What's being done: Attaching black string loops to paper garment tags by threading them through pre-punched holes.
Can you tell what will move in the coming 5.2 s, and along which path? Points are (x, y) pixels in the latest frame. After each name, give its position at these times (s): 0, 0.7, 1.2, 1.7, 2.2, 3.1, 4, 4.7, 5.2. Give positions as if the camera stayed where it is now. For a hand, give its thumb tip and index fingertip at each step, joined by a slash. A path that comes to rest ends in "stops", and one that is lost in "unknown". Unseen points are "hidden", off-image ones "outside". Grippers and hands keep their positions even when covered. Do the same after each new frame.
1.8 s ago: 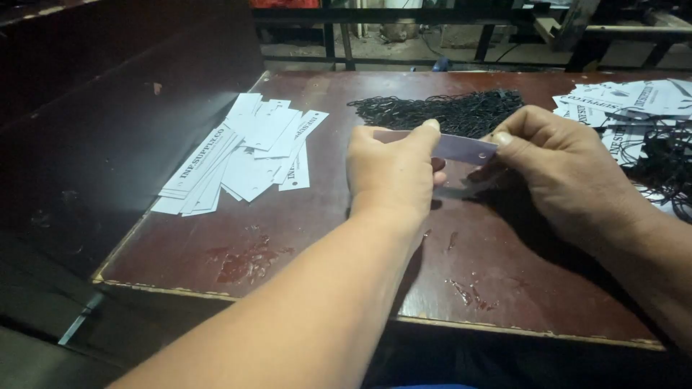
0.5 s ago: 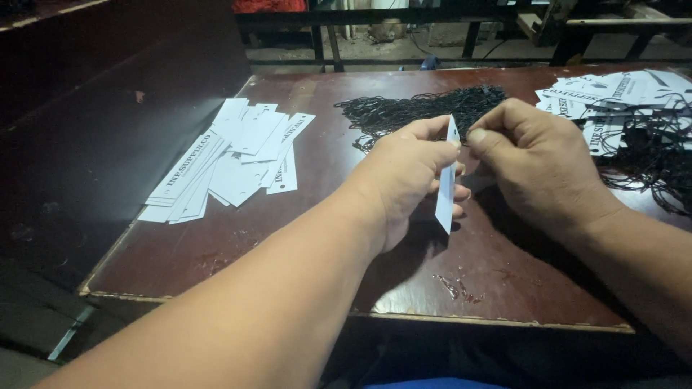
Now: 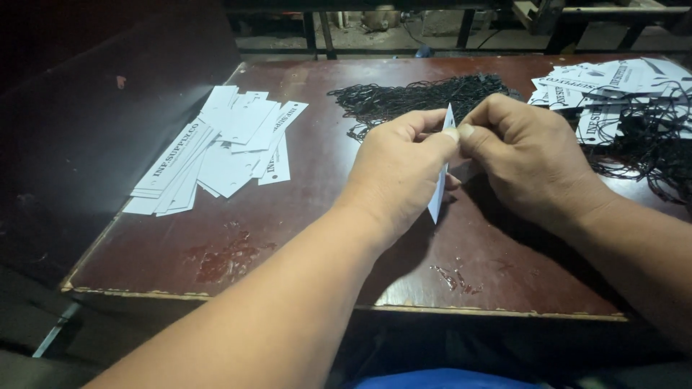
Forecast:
white paper garment tag: (442, 168) (446, 181) (447, 184) (448, 184) (448, 183) (446, 187) (449, 196) (571, 35) (631, 18)
black string loop: hidden hidden hidden hidden hidden hidden hidden (523, 119) (607, 90)
left hand: (455, 134)/(469, 119) (459, 143)/(472, 144) (460, 151)/(477, 148) (463, 146)/(478, 144) (462, 154)/(483, 145) (467, 140)/(477, 145) (449, 135)/(445, 149) (320, 114)/(324, 131) (390, 153)/(379, 162)
right hand: (466, 130)/(464, 144) (466, 139)/(465, 152) (473, 138)/(465, 155) (472, 141)/(466, 160) (477, 141)/(465, 159) (471, 145)/(471, 163) (455, 153)/(455, 166) (541, 86)/(540, 93) (619, 69)/(627, 68)

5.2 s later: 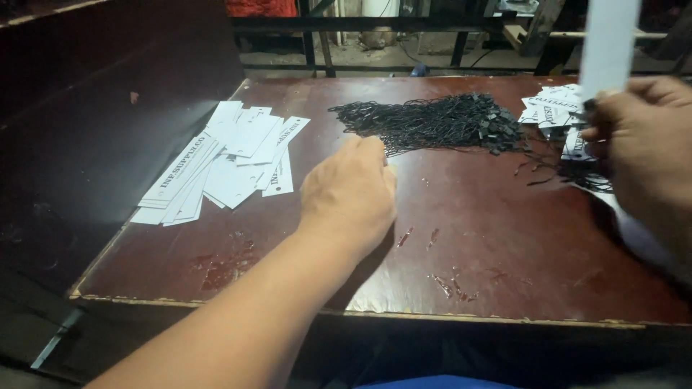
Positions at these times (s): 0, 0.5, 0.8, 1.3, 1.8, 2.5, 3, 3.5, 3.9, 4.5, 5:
black string loop: hidden hidden (469, 149) (473, 154) (488, 147) hidden hidden hidden (488, 159) (495, 166) (500, 172)
left hand: (387, 167)/(377, 175) (379, 168)/(374, 180) (377, 166)/(374, 180) (439, 189)/(427, 175) (473, 156)/(464, 162) (494, 150)/(483, 159) (465, 128)/(457, 147) (440, 131)/(437, 145) (465, 151)/(460, 165) (478, 150)/(452, 185) (261, 139)/(220, 145)
right hand: (599, 91)/(606, 90) (538, 129)/(528, 128) (500, 156)/(498, 154) (499, 161)/(512, 160) (505, 140)/(514, 148) (500, 159)/(503, 157) (555, 125)/(547, 137) (551, 140)/(535, 132) (485, 163)/(478, 144) (474, 168)/(486, 168) (498, 140)/(497, 154)

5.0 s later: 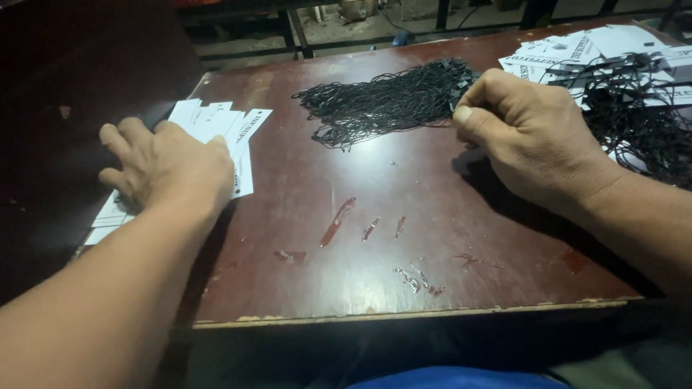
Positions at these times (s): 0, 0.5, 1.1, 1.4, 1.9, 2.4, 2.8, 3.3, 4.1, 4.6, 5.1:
white paper garment tag: hidden (206, 89) (406, 150) (426, 123) (413, 158) (418, 178) (416, 179) (414, 179) (412, 180) stops
black string loop: (467, 146) (462, 149) (448, 139) (441, 135) (430, 126) (427, 127) hidden hidden hidden hidden hidden
left hand: (216, 139)/(174, 149) (195, 119)/(182, 139) (377, 158)/(386, 119) (424, 110)/(409, 87) (395, 92)/(387, 101) (405, 108)/(411, 123) (423, 113)/(415, 148) (428, 126)/(435, 135) (422, 126)/(433, 132) (424, 126)/(432, 137) (421, 114)/(427, 145)
right hand: (461, 112)/(462, 126) (455, 116)/(458, 132) (443, 106)/(439, 117) (441, 108)/(446, 134) (451, 100)/(459, 114) (440, 114)/(440, 127) (425, 132)/(427, 142) (438, 131)/(437, 143) (427, 137)/(432, 151) (433, 135)/(434, 142) (425, 133)/(434, 140)

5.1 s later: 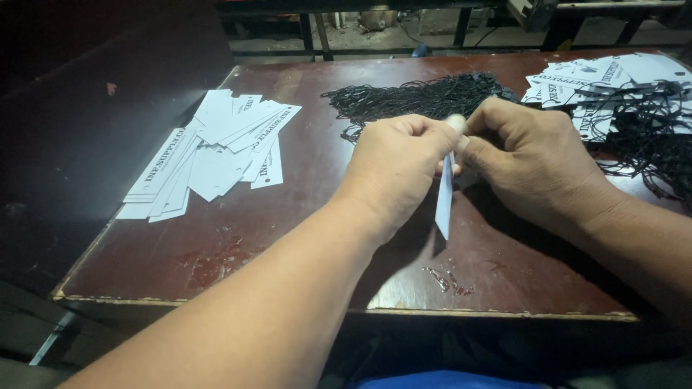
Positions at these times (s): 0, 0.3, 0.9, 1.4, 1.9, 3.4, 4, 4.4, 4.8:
white paper garment tag: (446, 189) (444, 180) (444, 176) (481, 163) (502, 166) (668, 56) (643, 77) (662, 91) (662, 91)
left hand: (461, 120)/(463, 151) (441, 118)/(451, 142) (449, 135)/(447, 149) (449, 135)/(445, 149) (451, 135)/(444, 152) (376, 125)/(393, 124) (439, 143)/(437, 156) (438, 148)/(437, 159) (440, 151)/(437, 163)
right hand: (458, 140)/(466, 148) (454, 142)/(458, 153) (455, 150)/(459, 156) (441, 176)/(457, 165) (454, 170)/(465, 162) (605, 74)/(630, 77) (594, 75)/(601, 57) (473, 119)/(493, 119) (499, 99)/(503, 112)

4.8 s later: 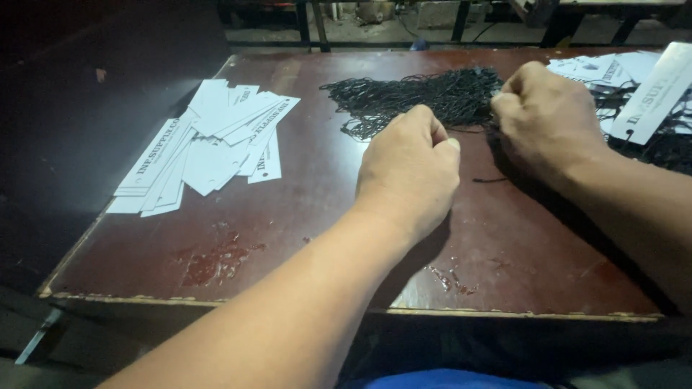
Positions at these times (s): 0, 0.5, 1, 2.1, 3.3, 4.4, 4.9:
white paper garment tag: hidden hidden hidden hidden hidden (254, 96) (236, 87)
black string loop: (470, 131) (500, 130) (469, 130) (465, 128) (451, 152) (460, 154) (462, 153)
left hand: (445, 144)/(442, 156) (478, 158)/(490, 154) (390, 110)/(402, 107) (374, 117)/(378, 119) (419, 117)/(412, 109) (246, 109)/(234, 104) (229, 87)/(219, 100)
right hand: (504, 92)/(507, 106) (512, 120)/(510, 112) (539, 114)/(534, 102) (562, 110)/(558, 97) (469, 127)/(467, 146) (478, 122)/(478, 142) (481, 122)/(481, 139)

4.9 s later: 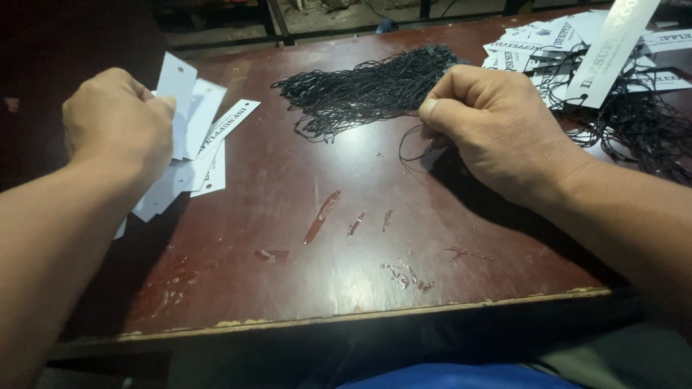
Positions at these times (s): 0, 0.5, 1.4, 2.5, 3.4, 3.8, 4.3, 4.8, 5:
white paper garment tag: (174, 99) (261, 87) (383, 125) (393, 133) (396, 148) (397, 151) (397, 148) (422, 115) (420, 108)
black string loop: (410, 145) (409, 144) (409, 142) (419, 131) hidden hidden hidden hidden hidden
left hand: (166, 101)/(158, 116) (242, 110)/(254, 82) (361, 131)/(385, 100) (394, 104)/(411, 91) (405, 112)/(420, 114) (410, 111)/(424, 112) (386, 117)/(394, 112) (376, 111)/(384, 117) (380, 124)/(378, 121)
right hand: (425, 109)/(426, 127) (424, 107)/(427, 127) (421, 103)/(423, 119) (422, 91)/(421, 96) (421, 100)/(422, 109) (420, 99)/(421, 111) (401, 109)/(407, 120) (401, 125)/(404, 116) (398, 125)/(401, 116)

